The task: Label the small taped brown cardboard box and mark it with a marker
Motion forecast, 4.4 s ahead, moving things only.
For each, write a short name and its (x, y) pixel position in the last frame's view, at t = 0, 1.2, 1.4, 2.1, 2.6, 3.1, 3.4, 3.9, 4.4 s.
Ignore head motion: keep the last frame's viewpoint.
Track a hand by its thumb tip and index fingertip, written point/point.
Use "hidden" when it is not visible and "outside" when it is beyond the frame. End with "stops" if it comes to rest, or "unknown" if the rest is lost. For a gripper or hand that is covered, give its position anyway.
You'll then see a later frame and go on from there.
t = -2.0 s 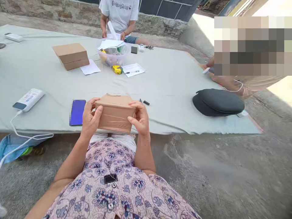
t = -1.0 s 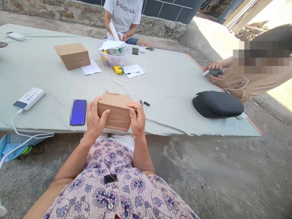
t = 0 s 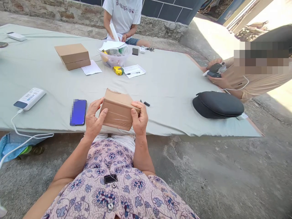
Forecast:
small taped brown cardboard box: (118, 109) (116, 102) (115, 101) (115, 102) (115, 102) (115, 103) (115, 103) (114, 107) (114, 105)
left hand: (107, 109)/(104, 99) (116, 116)/(111, 99) (118, 119)/(116, 102) (117, 119)/(115, 102) (106, 110)/(100, 95) (104, 108)/(99, 96) (104, 108)/(99, 96) (111, 110)/(99, 98) (110, 110)/(98, 98)
right hand: (133, 109)/(131, 105) (119, 118)/(131, 99) (115, 119)/(123, 102) (122, 114)/(121, 102) (132, 112)/(129, 104) (121, 116)/(129, 99) (121, 115)/(129, 98) (121, 116)/(128, 98) (123, 113)/(127, 99)

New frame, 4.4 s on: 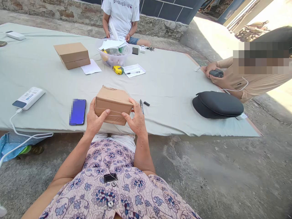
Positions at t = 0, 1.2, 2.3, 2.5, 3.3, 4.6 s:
small taped brown cardboard box: (114, 105) (113, 102) (105, 98) (107, 100) (104, 102) (108, 103)
left hand: (110, 110)/(98, 97) (110, 109)/(97, 97) (104, 109)/(88, 98) (105, 109)/(90, 99) (103, 110)/(87, 100) (106, 111)/(91, 99)
right hand: (123, 112)/(127, 98) (120, 112)/(129, 95) (115, 109)/(121, 93) (115, 111)/(124, 94) (111, 113)/(121, 93) (114, 115)/(125, 94)

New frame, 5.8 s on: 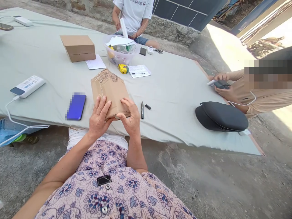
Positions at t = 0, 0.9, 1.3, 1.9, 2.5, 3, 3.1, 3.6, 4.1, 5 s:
small taped brown cardboard box: (110, 94) (108, 101) (105, 101) (115, 103) (118, 107) (111, 107) (111, 106) (111, 105) (112, 103) (110, 100)
left hand: (116, 118)/(110, 101) (105, 111)/(93, 97) (100, 108)/(91, 96) (107, 113)/(100, 101) (110, 114)/(105, 101) (102, 109)/(103, 99) (100, 108)/(101, 99) (102, 108)/(100, 98) (103, 109)/(101, 99) (99, 106)/(96, 97)
right hand: (115, 114)/(120, 101) (121, 113)/(126, 95) (114, 119)/(120, 97) (134, 107)/(131, 95) (123, 111)/(120, 105) (118, 114)/(120, 101) (118, 113)/(119, 100) (121, 109)/(123, 95) (124, 105)/(123, 92) (134, 101)/(129, 97)

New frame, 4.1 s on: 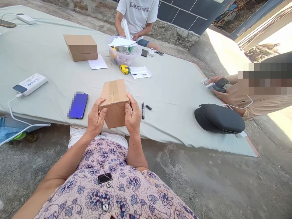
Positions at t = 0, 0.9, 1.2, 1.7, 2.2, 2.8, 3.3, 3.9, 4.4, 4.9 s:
small taped brown cardboard box: (115, 103) (112, 100) (112, 98) (115, 95) (115, 94) (118, 91) (120, 88) stops
black marker pen: (143, 111) (143, 108) (143, 107) (150, 100) (129, 111) (128, 111) (140, 105) (137, 108) stops
left hand: (106, 108)/(104, 99) (102, 105)/(99, 96) (101, 104)/(98, 97) (102, 102)/(99, 97) (105, 102)/(102, 98) (105, 102)/(102, 98) (105, 99)/(104, 96) (75, 100)/(75, 95) (73, 103)/(74, 106) (75, 104)/(73, 104)
right hand: (127, 105)/(126, 92) (136, 101)/(131, 97) (140, 113)/(139, 108) (143, 107)/(150, 96) (123, 111)/(122, 106) (122, 109)/(118, 108) (136, 104)/(138, 100) (131, 111)/(137, 105) (140, 105)/(143, 100) (138, 105)/(140, 101)

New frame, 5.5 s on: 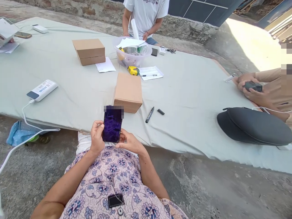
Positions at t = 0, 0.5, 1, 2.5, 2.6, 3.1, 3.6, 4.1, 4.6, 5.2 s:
small taped brown cardboard box: (128, 92) (128, 92) (128, 92) (130, 94) (129, 95) (131, 97) (127, 97) (130, 100) (128, 101) (123, 100)
smartphone with blue screen: (113, 124) (117, 123) (116, 122) (93, 112) stops
left hand: (104, 124)/(102, 124) (108, 123)/(106, 124) (107, 122)/(105, 122) (126, 106)/(122, 96) (125, 108)/(121, 97) (120, 111)/(116, 102) (120, 111)/(114, 105) (119, 112)/(119, 106) (118, 112)/(117, 100) (121, 112)/(113, 100)
right hand: (114, 147)/(112, 130) (116, 143)/(116, 136) (115, 141)/(115, 134) (135, 117)/(139, 109) (138, 118)/(142, 109) (138, 113)/(143, 104) (135, 116)/(140, 110) (129, 113)/(134, 113) (136, 116)/(131, 113) (127, 119)/(131, 112)

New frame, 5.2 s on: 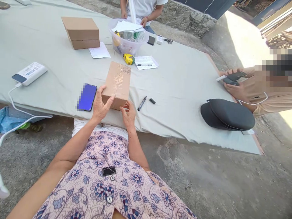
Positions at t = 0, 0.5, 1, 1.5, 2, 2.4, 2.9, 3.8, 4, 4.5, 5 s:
small taped brown cardboard box: (117, 86) (121, 88) (117, 88) (117, 89) (116, 87) (116, 88) (117, 88) (118, 93) (117, 93) (119, 94) (123, 90)
left hand: (114, 97)/(107, 87) (102, 94)/(103, 96) (103, 94)/(102, 91) (105, 95)/(101, 87) (119, 105)/(105, 89) (121, 107)/(105, 89) (122, 110)/(107, 89) (112, 113)/(108, 93) (105, 109)/(107, 94) (100, 94)/(97, 85) (98, 100)/(97, 93)
right hand: (121, 106)/(124, 100) (129, 104)/(125, 103) (126, 105)/(120, 103) (123, 106)/(121, 105) (121, 107)/(121, 104) (119, 106)/(134, 87) (117, 107)/(124, 91) unknown

